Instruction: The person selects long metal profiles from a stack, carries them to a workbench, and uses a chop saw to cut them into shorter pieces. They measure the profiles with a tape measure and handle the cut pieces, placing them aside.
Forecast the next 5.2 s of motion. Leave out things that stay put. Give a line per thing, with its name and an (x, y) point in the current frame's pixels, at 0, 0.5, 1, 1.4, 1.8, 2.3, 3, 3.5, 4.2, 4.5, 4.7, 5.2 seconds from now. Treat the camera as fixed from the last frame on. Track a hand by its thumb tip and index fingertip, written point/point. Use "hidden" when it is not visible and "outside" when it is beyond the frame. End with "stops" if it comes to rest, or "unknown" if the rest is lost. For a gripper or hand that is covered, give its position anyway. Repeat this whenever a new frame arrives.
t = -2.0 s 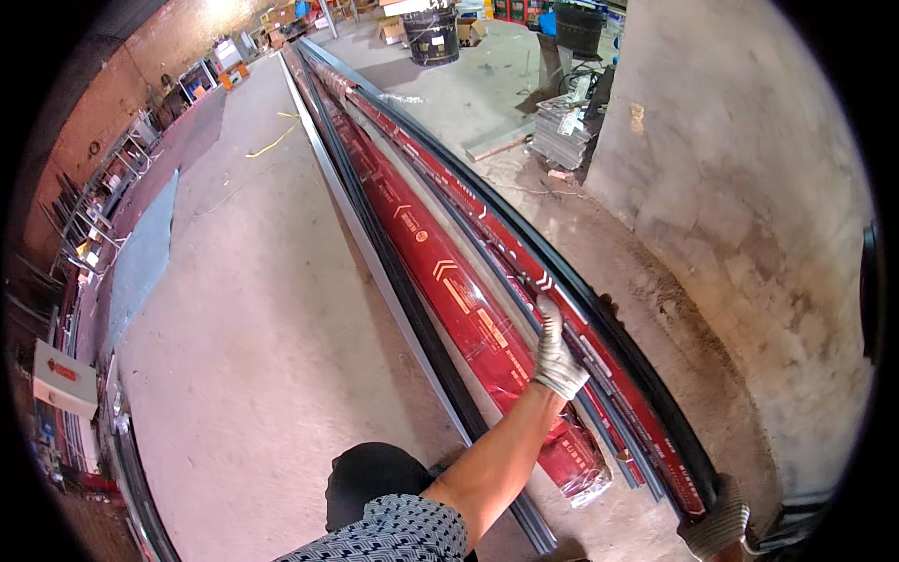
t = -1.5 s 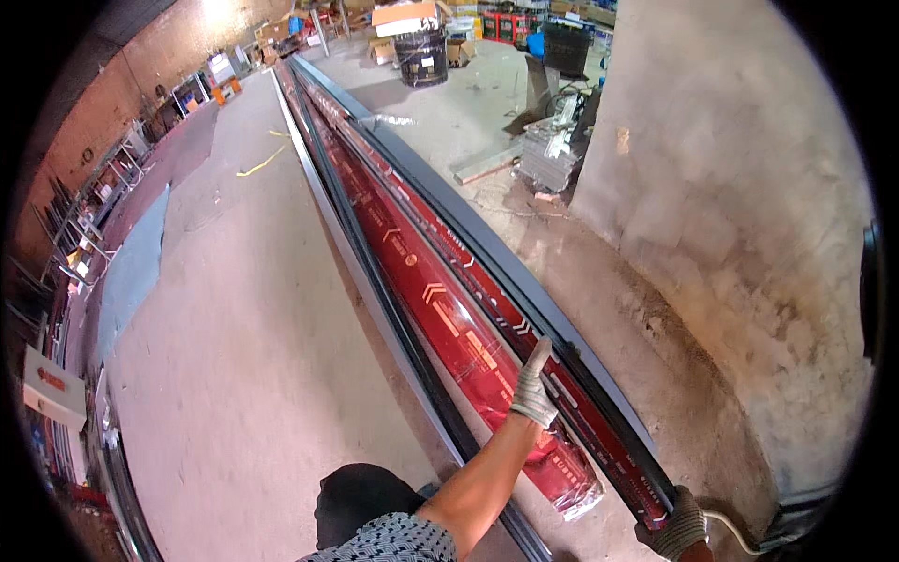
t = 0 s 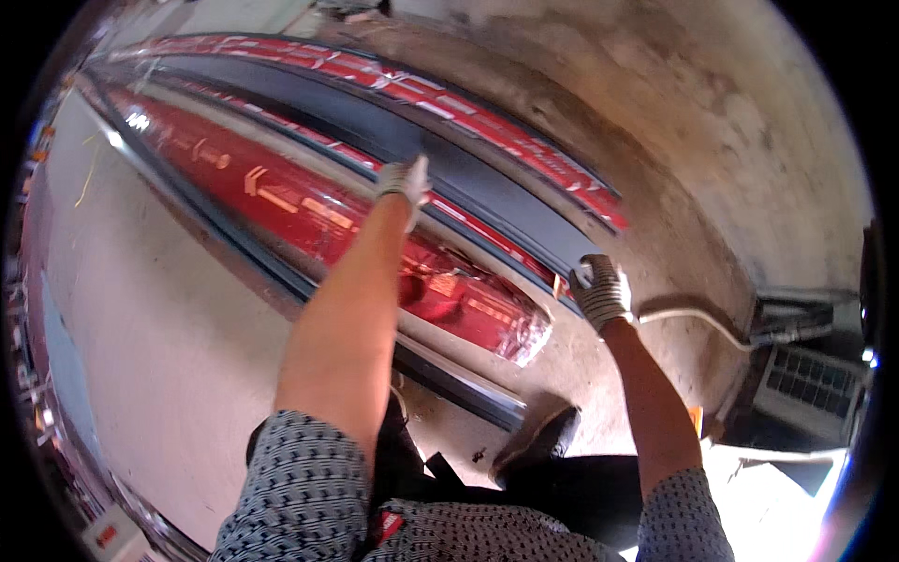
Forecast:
bundle of long dark metal profiles: (372, 171) (420, 187) (442, 200) (437, 197) (441, 197) (443, 199) (433, 202) (434, 194) (412, 197) (412, 197) (417, 198) (407, 184)
bundle of grey profiles with red film: (400, 84) (425, 134) (430, 156) (426, 144) (422, 139) (422, 141) (418, 137) (412, 133) (414, 139) (413, 141) (422, 145) (373, 113)
left hand: (422, 155)/(422, 162) (420, 163)/(407, 168) (433, 142)/(411, 159) (433, 131)/(413, 145) (438, 119)/(416, 141) (441, 118)/(416, 140) (441, 117)/(418, 139) (443, 116)/(420, 140) (446, 118)/(420, 143) (445, 121)/(420, 143) (457, 135)/(424, 145) (487, 249)/(495, 201)
right hand: (575, 273)/(587, 261) (571, 309)/(592, 285) (576, 314)/(590, 296) (578, 313)/(589, 299) (593, 306)/(598, 292) (587, 310)/(602, 293) (575, 314)/(592, 300) (582, 306)/(585, 299) (562, 313)/(580, 295) (569, 324)/(581, 300) (573, 327)/(585, 302) (596, 345)/(607, 309)

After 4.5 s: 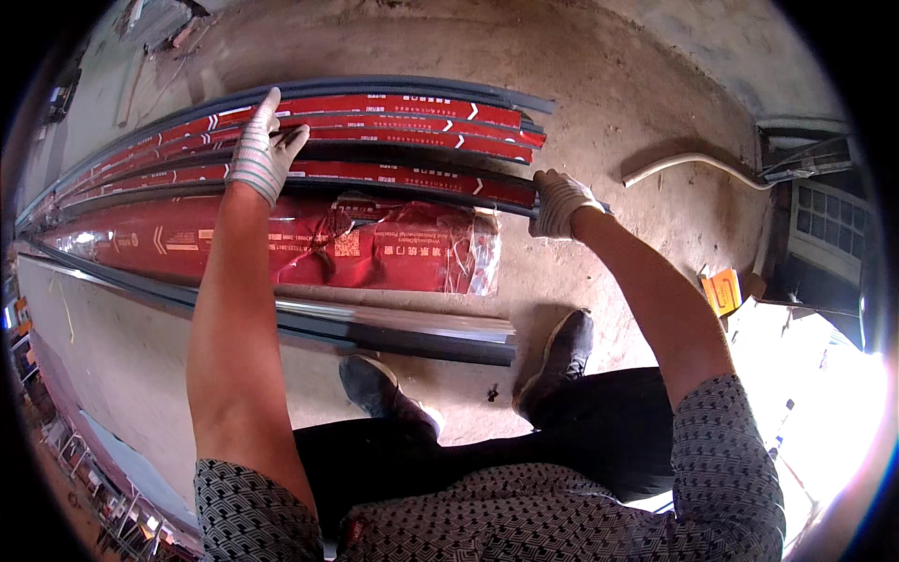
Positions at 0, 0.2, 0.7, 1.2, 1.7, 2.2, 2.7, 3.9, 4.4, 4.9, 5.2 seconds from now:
bundle of long dark metal profiles: (309, 171) (313, 170) (299, 167) (316, 184) (265, 181) (165, 212) (128, 114) (213, 182) (233, 193) (230, 207) (240, 217)
bundle of grey profiles with red film: (302, 112) (313, 111) (232, 114) stops
shorter dark metal profile: hidden hidden hidden hidden hidden hidden hidden (232, 149) (244, 158) (237, 172) (240, 177)
left hand: (273, 91)/(282, 120) (294, 95)/(287, 119) (377, 194)/(364, 137) (352, 124)/(339, 83) (251, 176)/(217, 199) (205, 219)/(245, 164) (158, 52)/(232, 60) (136, 214)/(181, 138) (144, 218)/(183, 141) (145, 228)/(180, 147) (148, 228)/(181, 148)
right hand: (536, 225)/(542, 192) (541, 228)/(546, 193) (569, 244)/(570, 194) (572, 266)/(574, 215) (584, 274)/(593, 217) (615, 294)/(626, 241) (749, 177)/(759, 127) (745, 290)/(746, 228) (728, 282)/(735, 234) (715, 302)/(739, 257) (732, 290)/(739, 254)

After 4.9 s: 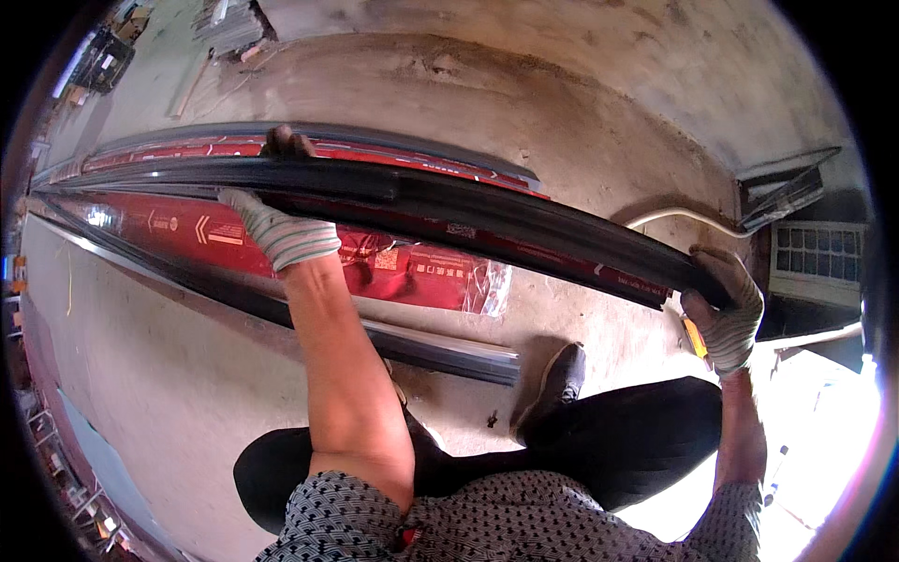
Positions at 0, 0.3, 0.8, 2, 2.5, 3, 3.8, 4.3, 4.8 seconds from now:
bundle of long dark metal profiles: (337, 183) (344, 192) (325, 185) (336, 205) (329, 218) (274, 209) (216, 199) (165, 204) hidden
shorter dark metal profile: (309, 174) (313, 179) (321, 172) (313, 187) (276, 184) (251, 174) (213, 188) (213, 188) hidden
left hand: (213, 198)/(270, 137) (214, 200)/(273, 138) (226, 200)/(286, 141) (241, 206)/(287, 154) (245, 210)/(278, 175) (263, 198)/(298, 181) (299, 182)/(321, 176) (225, 186)/(256, 163) unknown
right hand: (683, 292)/(697, 255) (698, 286)/(698, 256) (451, 218)/(455, 173) (404, 207)/(409, 187) (383, 196)/(387, 181) (420, 193)/(418, 185) (482, 276)/(479, 205) (521, 307)/(520, 257) unknown

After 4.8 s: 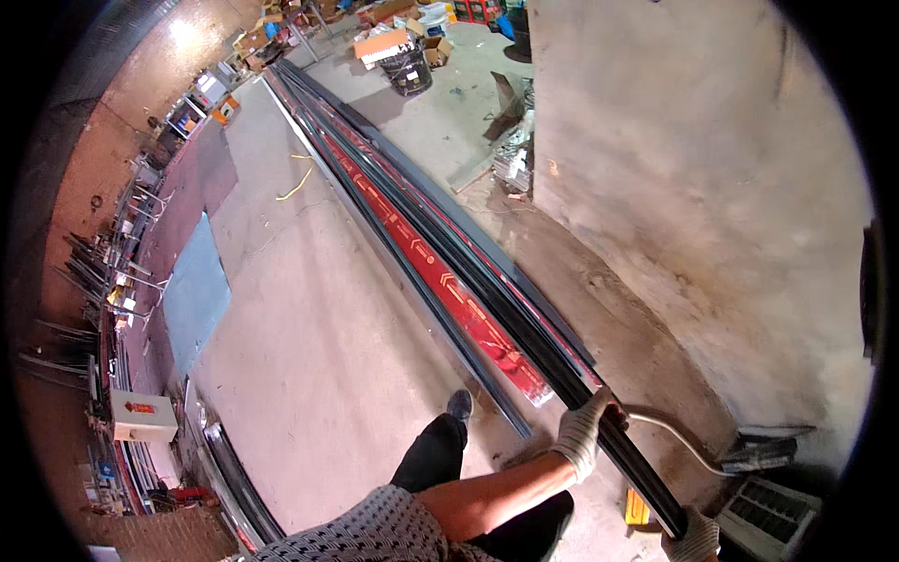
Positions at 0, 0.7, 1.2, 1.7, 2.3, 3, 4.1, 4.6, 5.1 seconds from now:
bundle of long dark metal profiles: (471, 274) (492, 365) (527, 445) (525, 407) (514, 393) (503, 387) (479, 414) (480, 425) (481, 429)
left hand: (596, 379)/(600, 396) (430, 288)/(466, 304) (424, 267)/(443, 277) (428, 234)/(446, 239) (430, 247)/(447, 252) (414, 232)/(428, 236) (407, 255)/(422, 256) (412, 274)/(426, 276) (411, 276)/(420, 279)
right hand: (666, 525)/(678, 508) outside outside (647, 534)/(640, 532) (610, 526)/(622, 506) (608, 528)/(616, 510) (573, 542)/(577, 536) (565, 560)/(577, 545) outside/(582, 555)

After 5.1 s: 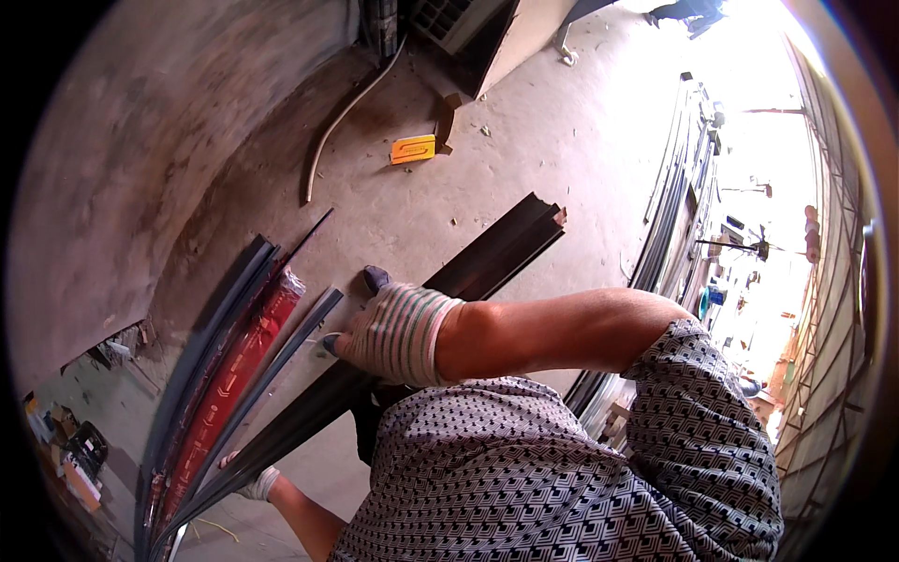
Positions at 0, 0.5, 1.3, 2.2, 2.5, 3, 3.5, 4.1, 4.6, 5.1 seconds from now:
bundle of long dark metal profiles: (288, 429) (264, 435) (301, 381) (300, 366) (293, 366) (234, 457) (228, 480) (243, 524) (265, 507) (347, 504)
long dark metal profile: (267, 377) (267, 377) (267, 377) (295, 362) (288, 359) hidden hidden hidden hidden hidden
left hand: (219, 473)/(217, 466) (233, 468)/(232, 449) (295, 358)/(308, 355) (291, 354)/(299, 346) (302, 345)/(303, 332) (294, 404)/(293, 363) (283, 426)/(278, 397) (255, 493)/(252, 473) (326, 418)/(329, 405) (348, 476)/(348, 456)
right hand: (380, 358)/(369, 345) (402, 349)/(375, 310) (397, 262)/(380, 252) (371, 280)/(359, 267) (364, 307)/(350, 294) (376, 334)/(364, 306) (389, 348)/(370, 305) (558, 273)/(533, 230) (430, 389)/(400, 347) (615, 294)/(593, 276)

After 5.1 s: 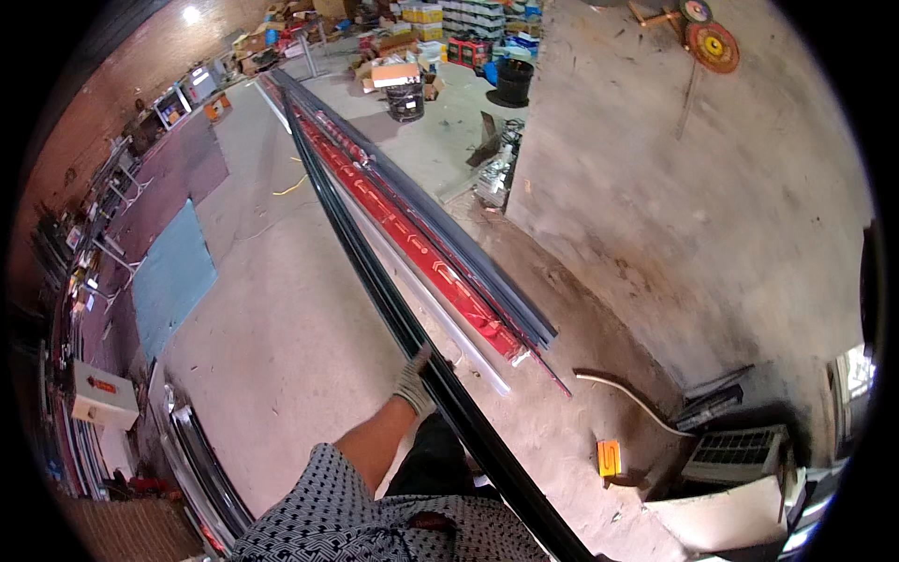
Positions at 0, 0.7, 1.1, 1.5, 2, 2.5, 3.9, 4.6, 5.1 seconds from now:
bundle of long dark metal profiles: (407, 330) (509, 555) outside outside outside outside outside outside outside
left hand: (423, 346)/(440, 354) (484, 357)/(490, 373) (548, 439)/(544, 454) (577, 535)/(569, 546) unknown

